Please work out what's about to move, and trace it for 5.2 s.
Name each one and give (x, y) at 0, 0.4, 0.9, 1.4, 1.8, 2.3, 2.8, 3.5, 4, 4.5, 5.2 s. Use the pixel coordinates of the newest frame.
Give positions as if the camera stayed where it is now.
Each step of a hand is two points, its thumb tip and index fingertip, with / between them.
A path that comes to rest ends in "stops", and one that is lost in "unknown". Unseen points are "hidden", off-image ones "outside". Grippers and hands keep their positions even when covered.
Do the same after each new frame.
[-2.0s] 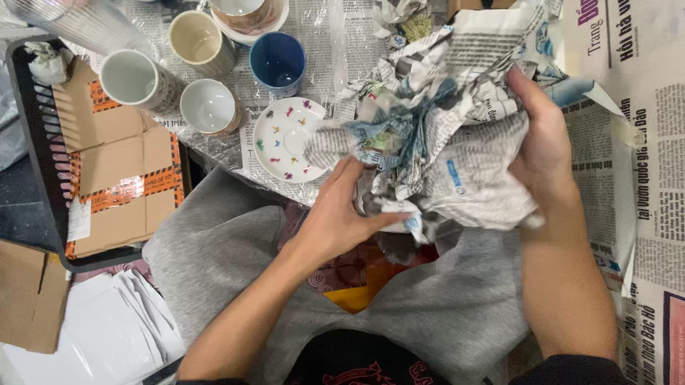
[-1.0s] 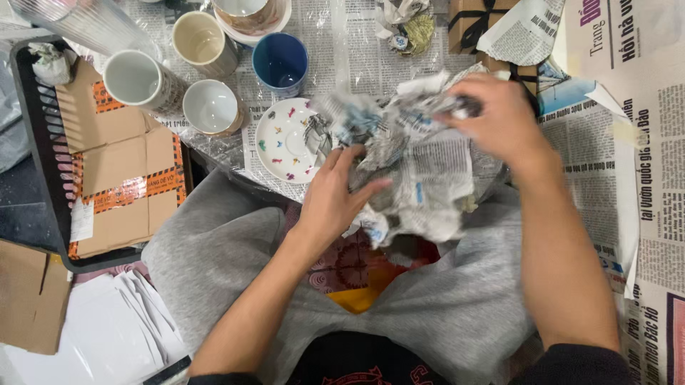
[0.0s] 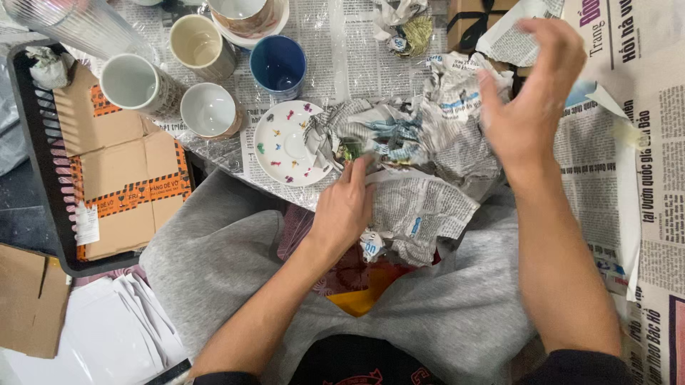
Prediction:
large crumpled newspaper: (407, 155) (400, 163) (407, 161) (405, 144) (410, 143) (412, 148) (397, 153) (390, 156) (394, 158) (438, 183) (434, 129)
white saucer with colorful pattern: (294, 143) (294, 143) (294, 143) (294, 143) (294, 143) (294, 143) (294, 143) (293, 135) (282, 159) (398, 147) (406, 158)
left hand: (370, 187)/(364, 163) (359, 202)/(369, 189) (368, 200)/(376, 188) (370, 153)/(366, 146) (392, 198)/(386, 152) (394, 222)/(383, 146) (393, 212)/(377, 157) (282, 157)/(283, 125) (242, 177)/(247, 151) (351, 156)/(356, 133) (379, 160)/(358, 143)
right hand: (480, 82)/(509, 41) (431, 129)/(425, 106) (438, 101)/(448, 74) (389, 178)/(398, 107) (415, 151)/(408, 130) (462, 112)/(454, 89) (400, 142)/(383, 126) (387, 149)/(376, 116) (388, 150)/(375, 115) (437, 136)/(407, 98) (448, 137)/(468, 115)

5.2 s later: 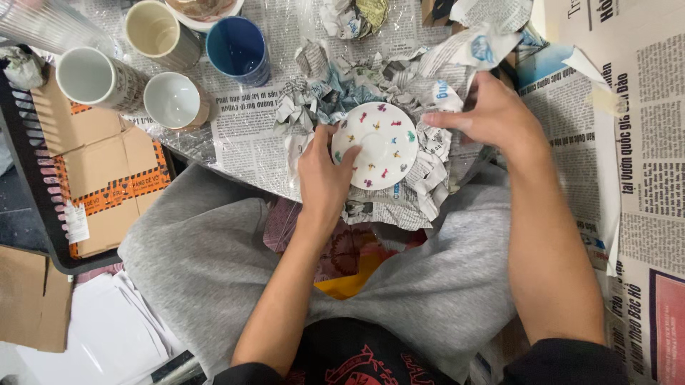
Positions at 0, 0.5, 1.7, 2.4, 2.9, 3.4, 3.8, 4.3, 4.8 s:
large crumpled newspaper: (412, 112) (365, 120) (363, 151) (366, 150) (350, 155) (347, 156) (356, 183) (353, 189) (354, 175)
white saucer with colorful pattern: (375, 145) (375, 155) (378, 184) hidden hidden hidden hidden hidden hidden
left hand: (357, 148)/(335, 131) (359, 150)/(336, 129) (355, 232)/(363, 237) (354, 204)/(357, 202) (350, 205)/(351, 179) (323, 185)/(331, 163) (332, 181)/(335, 153) (302, 197)/(327, 131) (346, 169)/(351, 146)
right hand: (428, 119)/(451, 95) (398, 149)/(398, 123) (381, 135)/(404, 97) (385, 144)/(396, 103) (379, 158)/(365, 127) (375, 169)/(361, 131) (415, 164)/(371, 164) (399, 164)/(374, 170) (363, 148)/(342, 150)

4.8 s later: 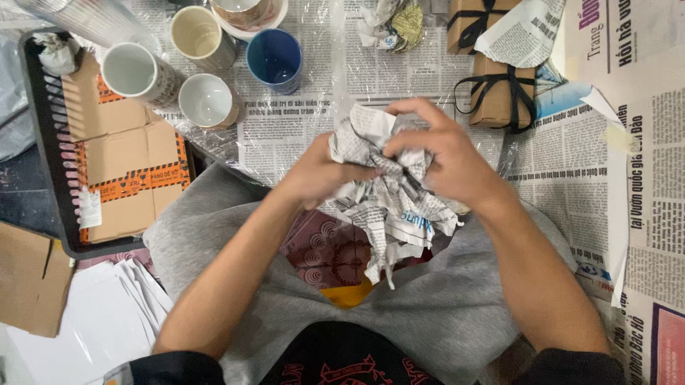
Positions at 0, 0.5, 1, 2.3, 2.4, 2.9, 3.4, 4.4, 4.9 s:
large crumpled newspaper: (385, 182) (377, 190) (383, 136) (383, 136) (389, 140) (391, 137) (392, 140) outside hidden
left hand: (374, 176)/(381, 154) (364, 175)/(383, 175) (369, 158)/(377, 145) (338, 112)/(347, 143) (345, 114)/(356, 139) (338, 121)/(338, 103) (382, 111)/(371, 120) (406, 130)/(400, 104) (399, 137)/(397, 117)
right hand: (397, 157)/(379, 156) (421, 209)/(414, 130) (416, 174)/(409, 154) (390, 160)/(427, 91) (396, 161)/(426, 97) (393, 138)/(407, 127) (380, 157)/(398, 127) outside unknown

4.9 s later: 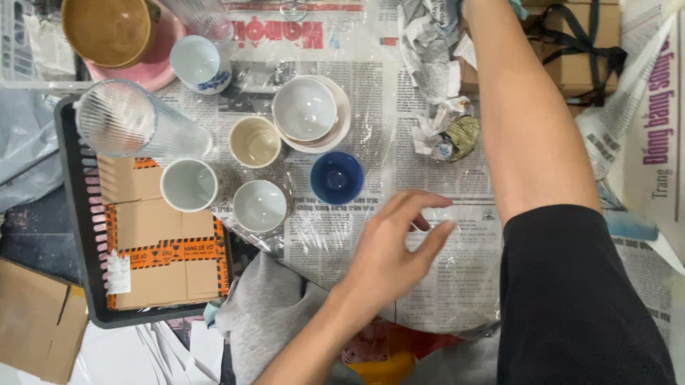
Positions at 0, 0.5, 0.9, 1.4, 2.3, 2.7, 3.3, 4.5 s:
newspaper sheet with light blue patch: (212, 313) (212, 313) (212, 313) (219, 307) (171, 381) (399, 317) (492, 225) (458, 199)
left hand: (451, 228)/(448, 203) (436, 226)/(433, 200) (362, 296)/(356, 275) (198, 331)/(183, 323) outside outside/(378, 309) (477, 313)/(528, 231) (431, 214)/(442, 197)

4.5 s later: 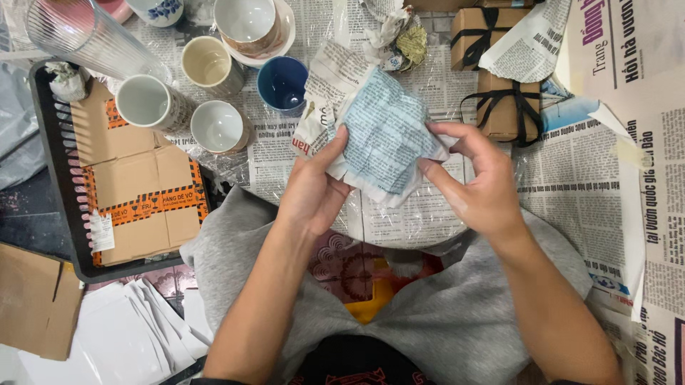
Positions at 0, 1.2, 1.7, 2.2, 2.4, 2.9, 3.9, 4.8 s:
newspaper sheet with light blue patch: (375, 128) (413, 120) (380, 125) (394, 124) (394, 115) (378, 140) (397, 142) (360, 134)
left hand: (339, 131)/(354, 121) (350, 141)/(359, 129) (354, 148)/(360, 131) (356, 146)/(366, 143) (343, 146)/(347, 134) (341, 173)/(330, 160) (334, 163)/(342, 164) (381, 195)/(364, 159)
right hand: (423, 165)/(432, 128) (498, 120)/(487, 112) (446, 142)/(464, 107) (466, 140)/(490, 118) (478, 143)/(518, 100) (454, 193)/(449, 150) (460, 154)/(439, 151) (397, 172)/(401, 159)

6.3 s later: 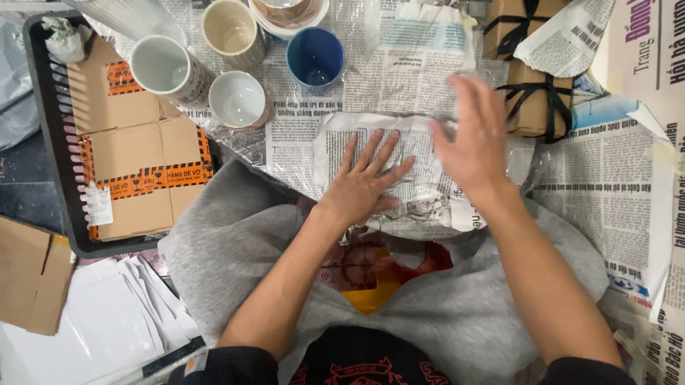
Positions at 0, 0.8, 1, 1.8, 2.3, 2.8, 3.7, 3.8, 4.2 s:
newspaper sheet with light blue patch: (401, 160) (400, 167) (400, 167) (400, 167) (403, 158) (402, 157) (384, 145) stops
small tan cup with white interior: (286, 6) outside outside (411, 129) (411, 130) (411, 130) (399, 128) stops
left hand: (399, 207)/(413, 159) (403, 205)/(417, 161) (403, 204)/(415, 156) (391, 237)/(381, 162) (365, 192)/(373, 180) (375, 179)/(397, 155) (394, 167)/(402, 148) (395, 164)/(401, 148) (399, 156)/(402, 147)

